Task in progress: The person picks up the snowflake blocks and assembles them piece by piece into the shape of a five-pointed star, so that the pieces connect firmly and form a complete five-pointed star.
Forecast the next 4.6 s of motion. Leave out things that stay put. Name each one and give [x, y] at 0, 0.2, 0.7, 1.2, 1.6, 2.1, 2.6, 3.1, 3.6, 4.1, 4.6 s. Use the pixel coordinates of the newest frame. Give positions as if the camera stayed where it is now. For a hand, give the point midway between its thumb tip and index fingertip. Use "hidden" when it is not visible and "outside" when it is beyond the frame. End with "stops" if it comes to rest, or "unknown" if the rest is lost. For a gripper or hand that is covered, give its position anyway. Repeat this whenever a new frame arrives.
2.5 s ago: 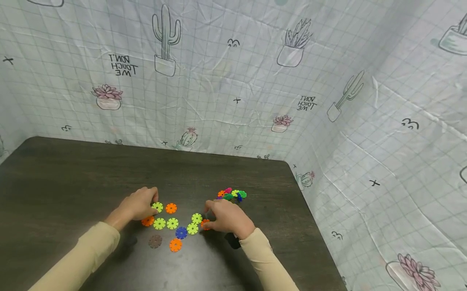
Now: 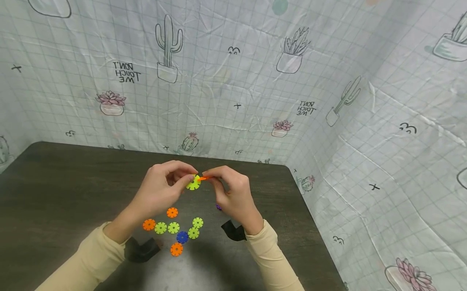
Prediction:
lime green snowflake block: [193, 183] [193, 183] [188, 189] [184, 185] [176, 180] [179, 181] [181, 182] [176, 176] [182, 176] [183, 176] [182, 183]
orange snowflake block: [204, 178] [203, 179] [193, 184] [194, 179] [186, 174] [190, 175] [192, 174] [186, 168] [192, 168] [192, 168] [190, 174]
orange snowflake block: [172, 213] [172, 213] [172, 213] [172, 213] [172, 213] [172, 213] [174, 215] [197, 173] [196, 179] [194, 179] [190, 184]
left hand: [203, 177] [202, 177] [197, 183] [194, 178] [186, 175] [189, 174] [191, 175] [187, 170] [192, 170] [193, 170] [192, 176]
right hand: [214, 176] [213, 176] [205, 182] [206, 174] [189, 195] [182, 213] [185, 212] [203, 176] [204, 180] [201, 180] [199, 185]

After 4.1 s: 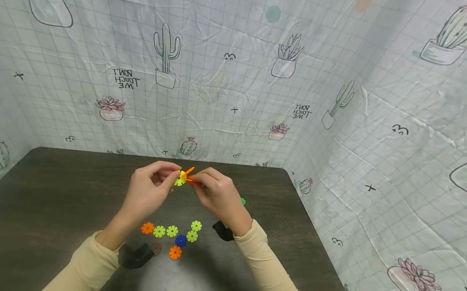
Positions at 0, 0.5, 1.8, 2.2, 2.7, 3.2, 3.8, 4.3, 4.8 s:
lime green snowflake block: [180, 179] [179, 185] [230, 202] [234, 214] [233, 216] hidden hidden hidden hidden
orange snowflake block: [190, 171] [188, 177] [236, 200] [240, 210] stops
orange snowflake block: [191, 180] [187, 186] [237, 203] [240, 215] [240, 218] stops
left hand: [190, 172] [189, 178] [182, 177] [177, 179] [176, 179] [176, 180] [177, 190] [158, 226] [158, 226]
right hand: [199, 183] [196, 187] [244, 206] [248, 216] [249, 213] [212, 222] [206, 226] [208, 224] [209, 220]

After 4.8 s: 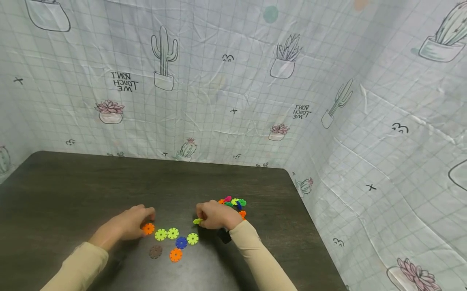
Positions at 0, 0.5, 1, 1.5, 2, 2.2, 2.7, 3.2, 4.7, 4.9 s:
orange snowflake block: [148, 229] [147, 229] [161, 192] [173, 185] [174, 188] [175, 189] [174, 192] [172, 188] [155, 179] [156, 180]
lime green snowflake block: [198, 221] [195, 220] [192, 182] [185, 181] [183, 185] [183, 185] [182, 189] [180, 186] [164, 174] [165, 174]
left hand: [159, 229] [161, 229] [176, 192] [185, 185] [188, 186] [187, 187] [186, 189] [184, 187] [168, 179] [169, 180]
right hand: [210, 222] [207, 220] [203, 184] [199, 180] [198, 182] [200, 183] [198, 187] [191, 184] [184, 227] [185, 226]

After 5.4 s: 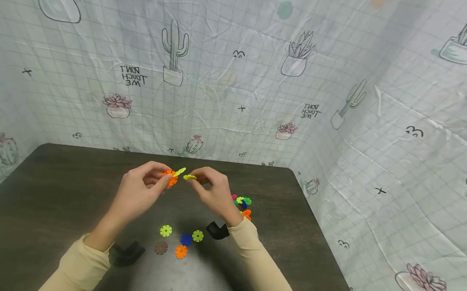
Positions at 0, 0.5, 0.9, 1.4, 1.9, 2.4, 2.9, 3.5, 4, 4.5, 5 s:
lime green snowflake block: [190, 177] [187, 180] [189, 181] [187, 182] [186, 182] [179, 182] [178, 184] [177, 184] [179, 182] stops
lime green snowflake block: [198, 236] [198, 236] [198, 236] [198, 236] [198, 236] [198, 236] [198, 236] [194, 227] [195, 186] stops
left hand: [181, 176] [189, 174] [192, 176] [191, 178] [191, 178] [184, 174] [185, 173] stops
right hand: [196, 180] [196, 181] [199, 182] [198, 183] [197, 183] [196, 199] [206, 237] [206, 223] [205, 184] [204, 188] [204, 189]

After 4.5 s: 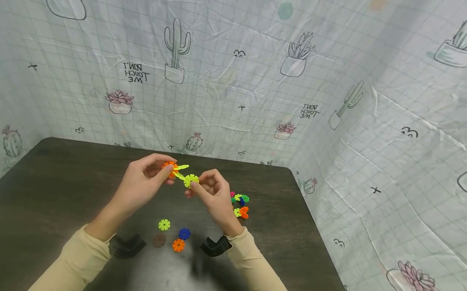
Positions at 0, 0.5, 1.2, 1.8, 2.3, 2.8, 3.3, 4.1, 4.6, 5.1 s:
orange snowflake block: [170, 170] [172, 170] [172, 173] [173, 173] [173, 172] [171, 169] [175, 167] [165, 170] [156, 167] [156, 166]
lime green snowflake block: [182, 167] [184, 168] [184, 170] [184, 171] [185, 167] [182, 168] [175, 172] [165, 178] [158, 176] [158, 175]
lime green snowflake block: [180, 175] [181, 176] [181, 178] [181, 179] [183, 176] [184, 173] [185, 174] [172, 176] [165, 174] [166, 172]
lime green snowflake block: [191, 181] [191, 182] [190, 184] [190, 184] [191, 180] [194, 173] [191, 177] [182, 181] [174, 178] [176, 176]
left hand: [185, 166] [186, 167] [186, 170] [187, 171] [191, 169] [192, 169] [191, 172] [183, 178] [178, 175] [180, 173]
right hand: [202, 182] [202, 183] [202, 186] [201, 187] [203, 180] [206, 171] [199, 180] [210, 173] [226, 202] [232, 201]

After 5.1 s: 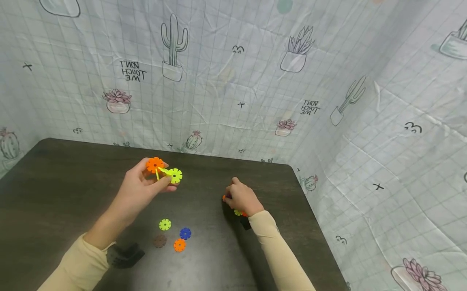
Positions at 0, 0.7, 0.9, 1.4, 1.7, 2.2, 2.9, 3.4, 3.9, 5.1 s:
orange snowflake block: [155, 166] [160, 166] [160, 165] [164, 167] [164, 168] [165, 170] [161, 170] [160, 170] [164, 176] [168, 170]
lime green snowflake block: [158, 175] [162, 175] [163, 174] [165, 176] [167, 177] [168, 179] [165, 178] [163, 177] [167, 182] [171, 184]
lime green snowflake block: [166, 171] [170, 172] [171, 172] [173, 172] [175, 174] [176, 176] [173, 174] [172, 175] [176, 180] [177, 176]
lime green snowflake block: [175, 175] [178, 177] [180, 176] [183, 177] [185, 178] [186, 179] [183, 177] [181, 179] [184, 184] [186, 181]
purple, orange and green snowflake assembly: [221, 199] [216, 193] [212, 187] [212, 170] [205, 173] [203, 174] [200, 173] [199, 174] [200, 178] [201, 179]
left hand: [179, 173] [183, 173] [183, 174] [186, 175] [188, 176] [189, 178] [186, 176] [186, 176] [190, 179] [183, 174]
right hand: [233, 200] [222, 189] [221, 182] [222, 164] [216, 165] [211, 166] [205, 167] [202, 169] [204, 174] [206, 174]

